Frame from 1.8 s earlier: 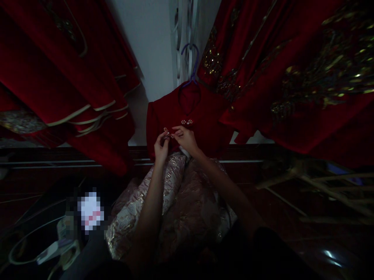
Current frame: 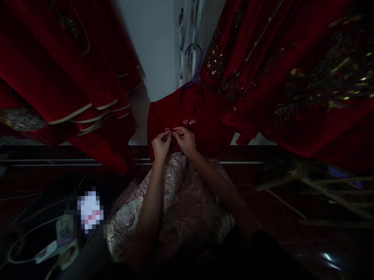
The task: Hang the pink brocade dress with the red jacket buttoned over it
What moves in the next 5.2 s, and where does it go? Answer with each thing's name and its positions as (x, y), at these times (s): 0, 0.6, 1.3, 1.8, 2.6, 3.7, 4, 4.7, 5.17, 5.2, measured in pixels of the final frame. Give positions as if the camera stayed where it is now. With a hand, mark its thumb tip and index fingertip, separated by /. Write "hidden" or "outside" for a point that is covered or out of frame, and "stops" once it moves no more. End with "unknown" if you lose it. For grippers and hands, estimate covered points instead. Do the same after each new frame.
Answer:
left hand: (171, 135)/(171, 132) (171, 140)/(169, 134) (170, 146)/(167, 147) (190, 155)/(183, 168) (187, 148)/(188, 149) (182, 161)/(177, 155) (183, 158)/(178, 157) (186, 158)/(180, 156) (182, 156)/(181, 155) (182, 156)/(180, 155)
right hand: (176, 133)/(174, 129) (181, 137)/(179, 134) (198, 150)/(204, 137) (216, 144)/(212, 145) (196, 157)/(197, 151) (184, 157)/(181, 153) (185, 156)/(182, 153) (186, 155)/(184, 149) stops

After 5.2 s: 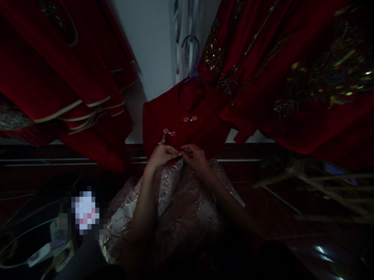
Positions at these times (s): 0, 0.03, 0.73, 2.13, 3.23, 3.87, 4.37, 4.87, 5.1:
red jacket: (187, 125) (187, 125) (187, 125) (187, 125) (186, 126) (195, 131) stops
left hand: (179, 155)/(178, 154) (179, 155)/(177, 154) (178, 159)/(175, 156) (180, 154)/(175, 154) (169, 136)/(170, 135) (197, 124)/(197, 115) (186, 113)/(188, 114) (192, 122)/(194, 123) (192, 121)/(192, 121)
right hand: (183, 153)/(181, 148) (183, 153)/(182, 148) (184, 160)/(184, 152) (182, 154)/(183, 149) (186, 161)/(184, 154) (195, 164)/(192, 158) stops

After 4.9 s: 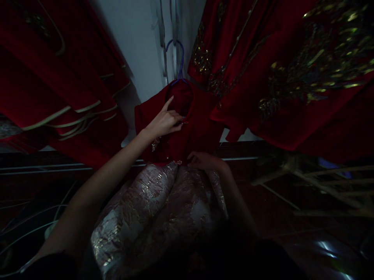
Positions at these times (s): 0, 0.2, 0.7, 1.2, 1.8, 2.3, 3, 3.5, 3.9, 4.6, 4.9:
red jacket: (186, 132) (186, 132) (179, 135) (179, 101) (179, 105) (147, 149) stops
pink brocade dress: (166, 208) (166, 208) (166, 208) (166, 208) (166, 208) (164, 195) (168, 195) (171, 195) stops
left hand: (181, 123)/(184, 124) (181, 122)/(182, 122) (178, 124)/(175, 122) (150, 125)/(149, 122) (145, 117)/(139, 113) (142, 104)/(144, 103) (151, 126)/(151, 127) (179, 126)/(180, 128) (180, 135)/(179, 135) (179, 134)/(178, 135) (181, 133)/(181, 135)
right hand: (188, 166)/(187, 160) (188, 163)/(186, 158) (175, 111)/(177, 104) (201, 105)/(202, 111) (216, 105)/(218, 107) (222, 104)/(220, 104) (235, 121)/(229, 121) (234, 126)/(233, 125) (213, 144)/(213, 142) (240, 120)/(235, 120) (218, 101)/(217, 103)

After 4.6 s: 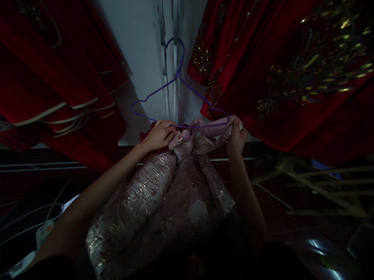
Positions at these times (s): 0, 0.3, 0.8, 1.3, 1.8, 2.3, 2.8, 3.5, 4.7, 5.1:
red jacket: (147, 135) (147, 135) (147, 135) (147, 135) (147, 135) (147, 135) (147, 135) (154, 145) (154, 126) (147, 122)
left hand: (178, 134)/(177, 135) (181, 133)/(180, 135) (143, 112)/(147, 115) (119, 117)/(124, 118) (117, 117)/(122, 117) (120, 111)/(125, 113) (136, 97)/(137, 101) (152, 142)/(151, 138) (172, 88)/(171, 94) (159, 93)/(159, 98)
right hand: (239, 121)/(234, 121) (217, 102)/(216, 103) (210, 102)/(209, 102) (210, 101)/(210, 102) (210, 100)/(211, 102) (210, 102)/(209, 102) (208, 102)/(207, 103) (207, 103)/(206, 105) unknown

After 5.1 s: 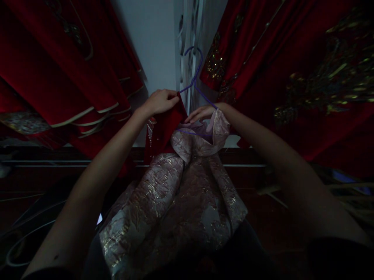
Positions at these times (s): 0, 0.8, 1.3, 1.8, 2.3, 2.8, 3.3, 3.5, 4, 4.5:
red jacket: (165, 127) (162, 129) (181, 120) (192, 116) (195, 123) (190, 126) stops
left hand: (176, 99)/(175, 104) (173, 97)/(170, 105) (177, 107)/(177, 109) (179, 113)/(178, 112) (187, 134)/(184, 133) (181, 135)/(182, 130) (185, 136)/(187, 133) (186, 137)/(188, 134) stops
right hand: (193, 124)/(190, 123) (189, 124)/(191, 124) (234, 100)/(233, 94) (256, 120)/(256, 115) (199, 127)/(203, 126) (187, 134)/(189, 128) (192, 134)/(192, 130) stops

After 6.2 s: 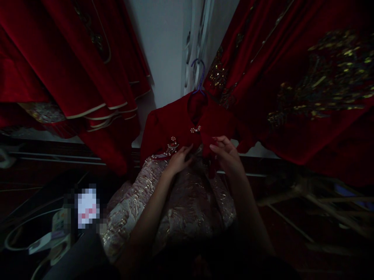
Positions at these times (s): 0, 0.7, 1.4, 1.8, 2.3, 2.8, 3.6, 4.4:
left hand: (195, 158)/(196, 148) (172, 141)/(173, 140) (173, 142)/(172, 139) (173, 143)/(172, 141) (174, 152)/(174, 149) (171, 153)/(172, 148) (177, 157)/(179, 153) (180, 160)/(180, 160)
right hand: (211, 147)/(215, 142) (193, 147)/(192, 141) (177, 142)/(173, 139) (176, 140)/(173, 138) (198, 159)/(194, 158) (185, 162)/(189, 160) (185, 160)/(188, 157) (185, 159)/(186, 158)

